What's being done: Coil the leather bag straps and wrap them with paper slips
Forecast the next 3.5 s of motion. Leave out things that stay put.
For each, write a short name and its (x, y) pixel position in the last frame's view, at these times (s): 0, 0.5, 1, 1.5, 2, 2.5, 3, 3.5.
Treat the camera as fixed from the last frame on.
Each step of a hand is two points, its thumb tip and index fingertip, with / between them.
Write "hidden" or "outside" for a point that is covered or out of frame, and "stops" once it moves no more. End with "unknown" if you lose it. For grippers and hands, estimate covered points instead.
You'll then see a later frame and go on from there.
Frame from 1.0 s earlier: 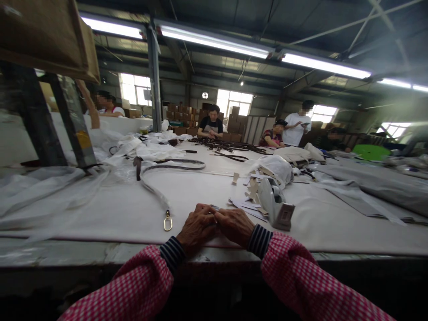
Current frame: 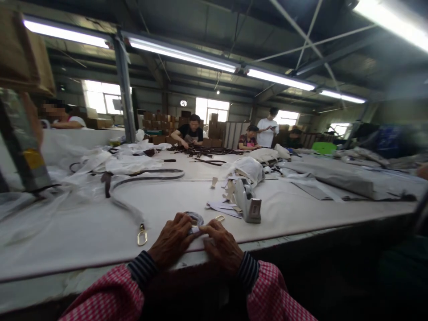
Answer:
coiled grey strap with gold clasp and paper slip: (195, 222) (190, 220) (189, 219) (183, 216) (181, 212) (180, 213) (178, 214) (177, 216)
piece of clear tape: hidden hidden (260, 199) (258, 205) (216, 217) (185, 214) hidden hidden
left hand: (196, 234)/(198, 233) (191, 231)/(193, 230) (189, 228)/(189, 228) (187, 222)/(184, 222) (181, 217)/(182, 219) (183, 217)/(180, 220) (181, 217)/(176, 222) (178, 210)/(177, 221)
right hand: (207, 242)/(198, 229) (257, 196)/(260, 202) (261, 196)/(262, 201) (258, 205)/(262, 212) (216, 218)/(221, 227) (183, 213)/(190, 220) (181, 213)/(188, 222) (186, 212)/(188, 219)

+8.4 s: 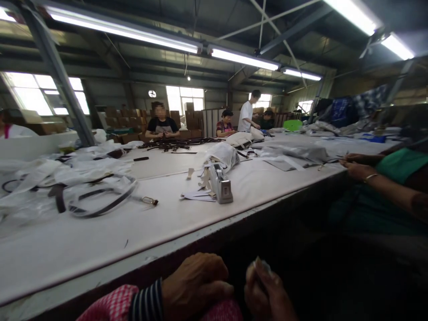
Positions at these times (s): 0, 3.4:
left hand: (234, 290)/(228, 286) outside
right hand: (250, 261)/(244, 277) (193, 232)/(185, 235)

